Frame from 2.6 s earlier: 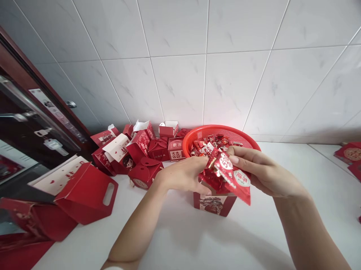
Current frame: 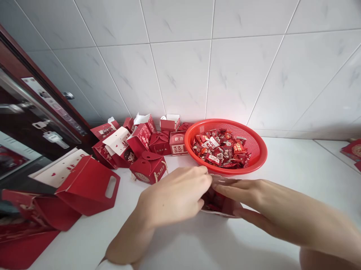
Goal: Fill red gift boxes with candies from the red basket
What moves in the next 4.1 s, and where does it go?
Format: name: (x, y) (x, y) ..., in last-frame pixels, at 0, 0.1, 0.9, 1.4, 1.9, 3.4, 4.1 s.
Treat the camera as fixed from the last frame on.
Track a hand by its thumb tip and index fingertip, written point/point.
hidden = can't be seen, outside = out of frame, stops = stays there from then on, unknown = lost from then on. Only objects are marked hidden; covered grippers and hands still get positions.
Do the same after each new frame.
red gift box with illustrated couple: (219, 204) (221, 203) (222, 210) (219, 208) (226, 199) (231, 206) (232, 210)
left hand: (197, 195)/(203, 198) (197, 198)/(203, 201) (208, 222)/(209, 204) (204, 213)/(210, 196) (217, 191)/(222, 171) (215, 185)/(225, 183) (219, 189)/(221, 174)
right hand: (230, 202)/(210, 201) (240, 214)/(213, 196) (243, 233)/(234, 213) (237, 221)/(229, 209) (246, 196)/(250, 180) (256, 195)/(249, 187) (254, 194)/(248, 193)

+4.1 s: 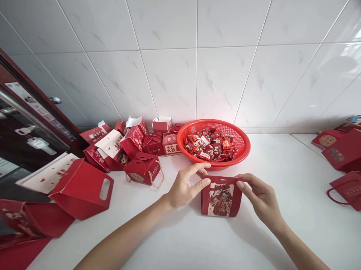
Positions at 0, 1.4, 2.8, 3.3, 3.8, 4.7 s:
red gift box with illustrated couple: (221, 197) (223, 212) (356, 184) (318, 195) stops
small red gift box with rope handles: (143, 169) (143, 169) (143, 169) (143, 169) (143, 169) (153, 177)
left hand: (209, 180)/(210, 167) (215, 184)/(215, 185) (214, 188)/(194, 197) (205, 180)/(199, 189) (160, 143)/(160, 149) (154, 161)/(141, 168)
right hand: (238, 180)/(235, 181) (236, 181)/(234, 188) outside unknown

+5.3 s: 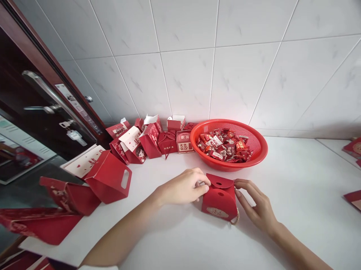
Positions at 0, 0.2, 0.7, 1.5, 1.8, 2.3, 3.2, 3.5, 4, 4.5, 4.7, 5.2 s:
small red gift box with rope handles: (219, 199) (225, 198) (223, 201) (220, 203) (219, 203) (217, 201) (216, 197) (216, 197) (216, 197) (217, 195) (217, 195) (214, 193)
left hand: (207, 186)/(210, 190) (212, 187)/(218, 188) (221, 194)/(227, 173) (229, 216)/(216, 187) (230, 203)/(216, 186) (229, 201)/(218, 189) (199, 187)/(214, 183) (225, 212)/(215, 177) (221, 218)/(213, 173) (221, 218)/(215, 175) (221, 219)/(216, 176) (227, 197)/(224, 174)
right hand: (240, 189)/(234, 188) (241, 189)/(237, 189) (232, 194)/(224, 188) (216, 200)/(211, 186) (233, 198)/(224, 185) (240, 201)/(221, 188) (236, 202)/(220, 176) (233, 204)/(218, 175) (231, 197)/(219, 170) (236, 199)/(228, 192) (243, 188)/(232, 181) (230, 144)/(230, 132)

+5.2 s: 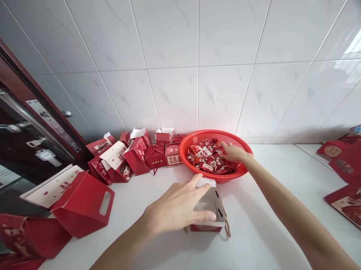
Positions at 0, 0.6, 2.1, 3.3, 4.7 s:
white candy packet with red characters: (204, 153) (204, 153) (200, 144) (202, 157) (202, 157)
left hand: (218, 216)/(215, 189) (198, 153)/(201, 157) (196, 140)/(197, 144) (217, 157)/(219, 149) (218, 145)/(221, 148)
right hand: (220, 154)/(220, 142) (223, 157)/(217, 150) (227, 154)/(220, 149) (229, 153)/(224, 146) (223, 154)/(223, 154)

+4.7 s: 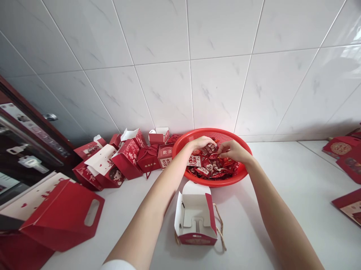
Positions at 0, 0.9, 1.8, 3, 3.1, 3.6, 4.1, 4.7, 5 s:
bunch of red and white candy packets: hidden (222, 141) (230, 137) (223, 141) (223, 141) (218, 141) (212, 145) (211, 145) (208, 148)
left hand: (215, 145)/(217, 149) (222, 145)/(223, 146) unknown
right hand: (219, 156)/(219, 155) (227, 141)/(226, 138) (227, 133)/(231, 135) (217, 140)/(222, 140) (217, 141)/(220, 140) (215, 146)/(214, 141) (211, 148)/(211, 144) (209, 149)/(210, 145) (205, 149)/(211, 148)

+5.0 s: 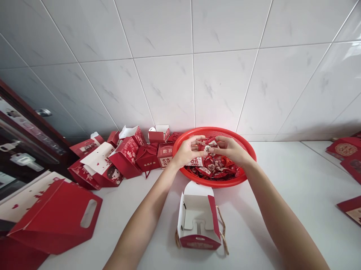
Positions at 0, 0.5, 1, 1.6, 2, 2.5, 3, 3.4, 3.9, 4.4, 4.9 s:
bunch of red and white candy packets: (211, 147) (218, 140) (226, 138) (214, 146) (223, 135) (221, 137) (222, 136) (226, 135) (228, 141) (225, 146) (218, 148)
white candy packet with red characters: (195, 161) (197, 160) (202, 149) (209, 150) (217, 141) (216, 142) (216, 142) (220, 139) (221, 146) (214, 150) (207, 151)
small red and gold candy: hidden hidden hidden hidden hidden hidden hidden (195, 145) (200, 155) (193, 152) hidden
left hand: (209, 154)/(206, 138) (194, 166)/(197, 154) (199, 150)/(202, 138) (207, 151)/(207, 136) (198, 148)/(203, 145) (190, 161)/(201, 157) (199, 165)/(201, 162) (203, 142)/(203, 140) (198, 162)/(205, 150) (200, 158)/(205, 143) (203, 155)/(202, 161)
right hand: (208, 148)/(214, 147) (217, 139)/(220, 139) (227, 136)/(225, 137) (215, 146)/(215, 145) (225, 131)/(227, 134) (224, 132)/(225, 135) (226, 130)/(227, 135) (229, 127)/(229, 131) (237, 129)/(234, 133) (236, 137)/(232, 141) (230, 142)/(227, 144)

